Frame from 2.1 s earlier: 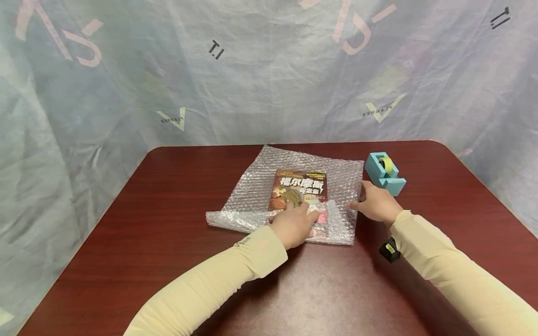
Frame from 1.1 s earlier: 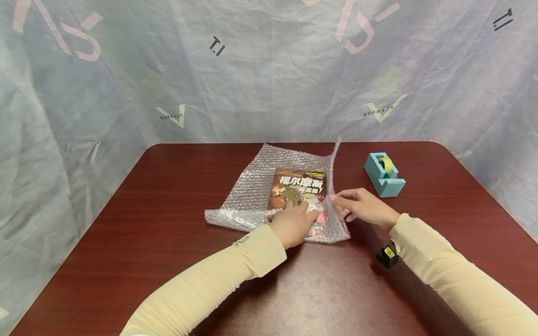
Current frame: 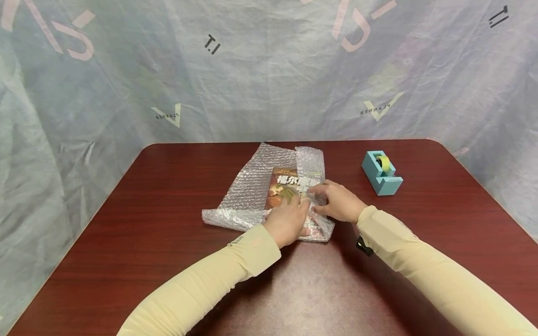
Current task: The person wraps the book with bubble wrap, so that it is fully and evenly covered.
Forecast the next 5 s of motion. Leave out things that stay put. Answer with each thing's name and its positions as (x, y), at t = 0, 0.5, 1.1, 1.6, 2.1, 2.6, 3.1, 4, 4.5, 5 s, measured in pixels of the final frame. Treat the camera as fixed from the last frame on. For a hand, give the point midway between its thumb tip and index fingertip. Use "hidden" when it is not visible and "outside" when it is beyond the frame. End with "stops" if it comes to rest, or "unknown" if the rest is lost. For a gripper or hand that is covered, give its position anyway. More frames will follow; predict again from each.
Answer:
bubble wrap sheet: (277, 192) (276, 193) (276, 192) (278, 191) (277, 194) (276, 195) (279, 195) (285, 194) (292, 194) (297, 193)
left hand: (309, 218) (310, 219) (309, 219) (287, 210) (233, 199) (224, 213) (221, 217) (238, 202) (267, 200) (285, 210)

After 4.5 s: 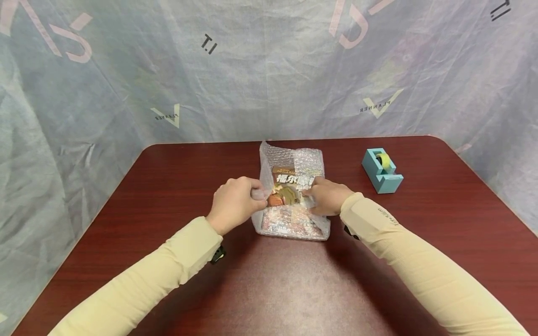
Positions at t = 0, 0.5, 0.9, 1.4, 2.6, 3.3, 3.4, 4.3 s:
left hand: (265, 200) (284, 209) (291, 215) (297, 224) (296, 217) (299, 209) (300, 209) (305, 213)

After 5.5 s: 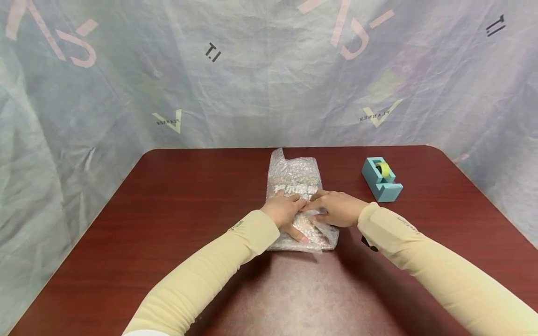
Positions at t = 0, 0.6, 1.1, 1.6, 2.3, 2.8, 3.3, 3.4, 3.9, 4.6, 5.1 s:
bubble wrap sheet: (298, 200) (299, 201) (298, 201) (298, 201) (299, 204) (300, 210) stops
right hand: (310, 217) (321, 179) (319, 168) (314, 168) (305, 170) (303, 183) (302, 195) (302, 197) (294, 196) (296, 197) (306, 190)

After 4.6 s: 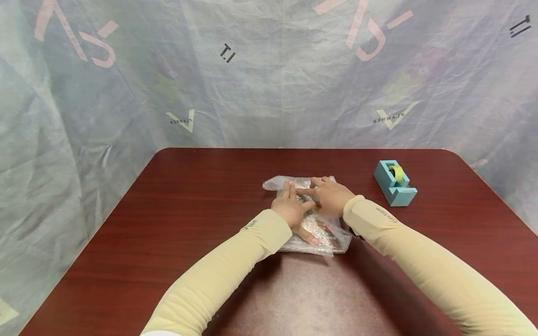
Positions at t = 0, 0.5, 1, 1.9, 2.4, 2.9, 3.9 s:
right hand: (307, 199) (317, 192) (314, 193) (315, 195) (317, 198) (340, 188) (411, 187)

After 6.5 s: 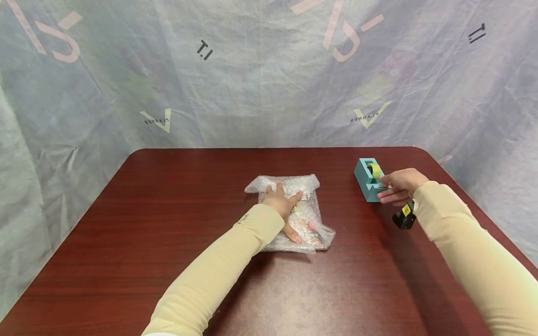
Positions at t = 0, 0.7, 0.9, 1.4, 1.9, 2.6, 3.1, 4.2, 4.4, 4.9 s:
right hand: (384, 182) (383, 179) (382, 179) (384, 180) (388, 182) (394, 185) (396, 185) (393, 189) (391, 188) (402, 189)

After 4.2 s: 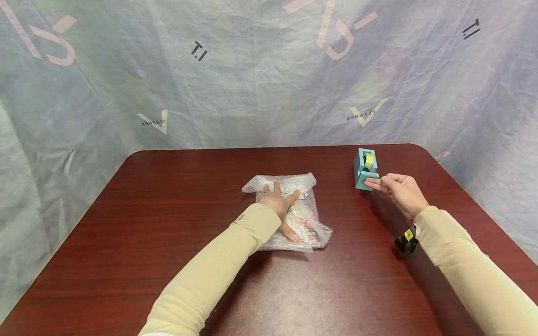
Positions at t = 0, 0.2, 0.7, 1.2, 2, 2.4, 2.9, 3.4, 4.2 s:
strip of clear tape: hidden hidden hidden hidden hidden hidden hidden (326, 185) (297, 188)
right hand: (389, 187) (387, 185) (398, 186) (401, 192) (372, 198) (365, 198) (364, 197) (324, 182) (294, 181)

